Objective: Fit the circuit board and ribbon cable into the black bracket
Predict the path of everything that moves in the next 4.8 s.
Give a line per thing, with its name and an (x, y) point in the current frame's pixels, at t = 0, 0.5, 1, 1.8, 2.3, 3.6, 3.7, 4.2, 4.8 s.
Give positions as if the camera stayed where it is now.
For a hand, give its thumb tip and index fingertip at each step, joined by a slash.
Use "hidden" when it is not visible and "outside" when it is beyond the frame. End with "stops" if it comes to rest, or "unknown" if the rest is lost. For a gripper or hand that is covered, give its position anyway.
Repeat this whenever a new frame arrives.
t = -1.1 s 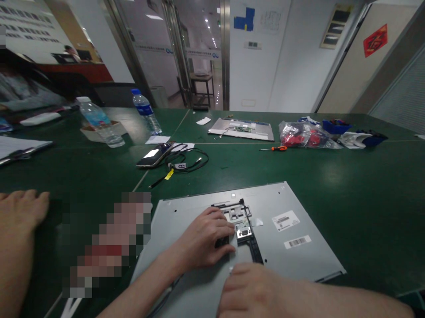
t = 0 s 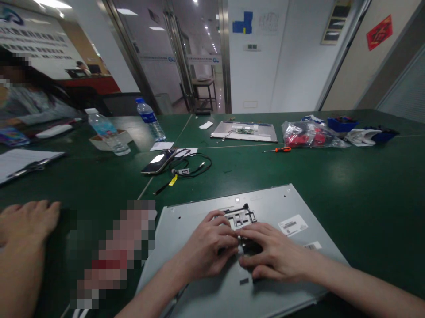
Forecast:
left hand: (239, 247)/(239, 252) (242, 249)/(244, 252) (241, 248)/(244, 247) (238, 244)/(240, 246) (240, 248)/(240, 247) (238, 247)/(243, 240) (238, 246)/(243, 240) (238, 244)/(243, 238) (237, 240)/(244, 236)
right hand: (250, 283)/(241, 269) (253, 261)/(244, 256) (255, 247)/(249, 242) (249, 271)/(239, 260) (249, 274)/(240, 261) (252, 267)/(241, 259) (256, 250)/(245, 243) (262, 228)/(257, 227) (251, 267)/(243, 256)

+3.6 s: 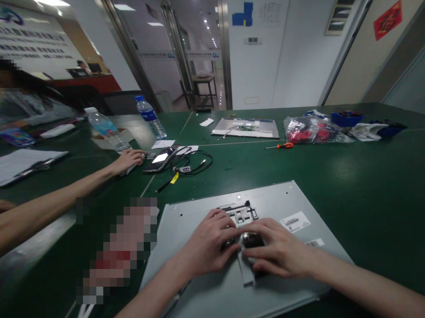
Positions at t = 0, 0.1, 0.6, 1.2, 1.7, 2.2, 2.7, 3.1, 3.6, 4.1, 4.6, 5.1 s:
white flat ribbon cable: (245, 266) (244, 266) (244, 265) (245, 264) (241, 261) (241, 257) (242, 258) (242, 261) (240, 262) (242, 263) stops
left hand: (239, 245)/(245, 238) (240, 244)/(244, 238) (239, 242)/(245, 236) (239, 238)/(245, 234) (238, 238)/(245, 235) (238, 249)/(243, 239) (234, 251)/(246, 240) (231, 251)/(243, 242) (231, 252)/(240, 244) (242, 250)/(242, 240) stops
right hand: (254, 266)/(243, 257) (258, 248)/(247, 242) (264, 226)/(259, 224) (253, 266)/(244, 254) (252, 282)/(239, 257) (252, 276)/(241, 259) (254, 278)/(242, 258) (255, 265)/(243, 250) (258, 242)/(248, 236) (258, 240)/(250, 237) (258, 240)/(249, 237) (255, 261)/(239, 250)

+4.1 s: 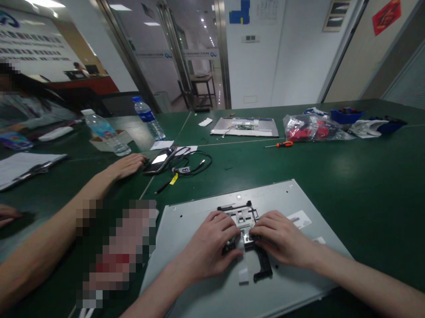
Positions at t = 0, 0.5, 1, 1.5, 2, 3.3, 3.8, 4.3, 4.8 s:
white flat ribbon cable: (242, 264) (246, 264) (245, 263) (246, 265) (244, 264) (242, 259) (242, 262) (242, 258) (242, 254)
left hand: (242, 251)/(242, 241) (243, 252)/(240, 242) (241, 249)/(243, 239) (242, 253)/(242, 239) (236, 237)/(244, 236) (236, 232)/(239, 237) (238, 245)/(239, 242) stops
right hand: (258, 241)/(250, 237) (258, 241)/(249, 238) (255, 262)/(239, 252) (255, 264)/(242, 255) (254, 266)/(242, 255) (255, 268)/(246, 260) (254, 268)/(245, 259) (254, 280)/(247, 269) (254, 280)/(248, 271)

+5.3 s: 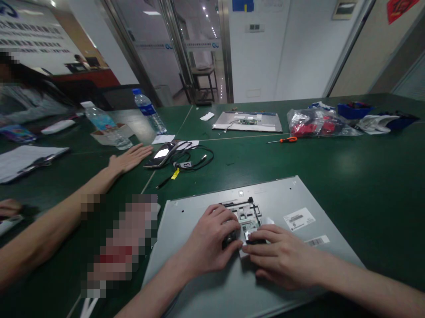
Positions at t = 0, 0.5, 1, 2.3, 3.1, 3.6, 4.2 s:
right hand: (255, 275)/(246, 263) (253, 278)/(245, 263) (252, 275)/(246, 263) (253, 266)/(245, 258) (251, 282)/(246, 265) (250, 284)/(248, 266) (249, 280)/(247, 265)

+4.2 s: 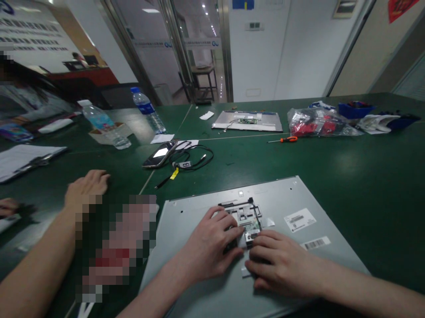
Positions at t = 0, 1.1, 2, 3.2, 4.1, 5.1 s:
small circuit board: (250, 231) (249, 236) stops
right hand: (250, 284)/(248, 269) (255, 271)/(251, 264) (254, 273)/(244, 259) (254, 271)/(247, 261) (255, 274)/(244, 263) (254, 275)/(248, 265)

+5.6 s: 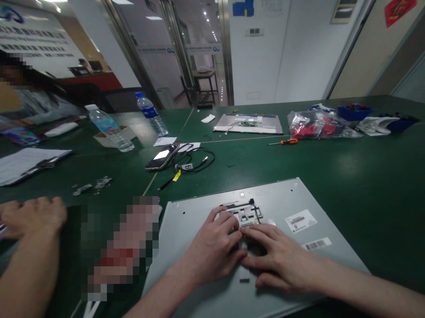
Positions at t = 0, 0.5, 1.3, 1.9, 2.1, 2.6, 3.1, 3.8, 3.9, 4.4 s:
left hand: (245, 249)/(242, 242) (246, 250)/(244, 241) (245, 241)/(243, 245) (244, 244)/(244, 242) (245, 248)/(244, 242) (248, 249)/(243, 242) (246, 247)/(245, 239) stops
right hand: (255, 286)/(242, 265) (255, 281)/(244, 264) (255, 281)/(245, 265) (257, 273)/(247, 264) (257, 273)/(247, 264) (257, 261)/(242, 255) (257, 265)/(244, 256) (259, 264)/(244, 251) (258, 264)/(244, 247) (252, 283)/(240, 244)

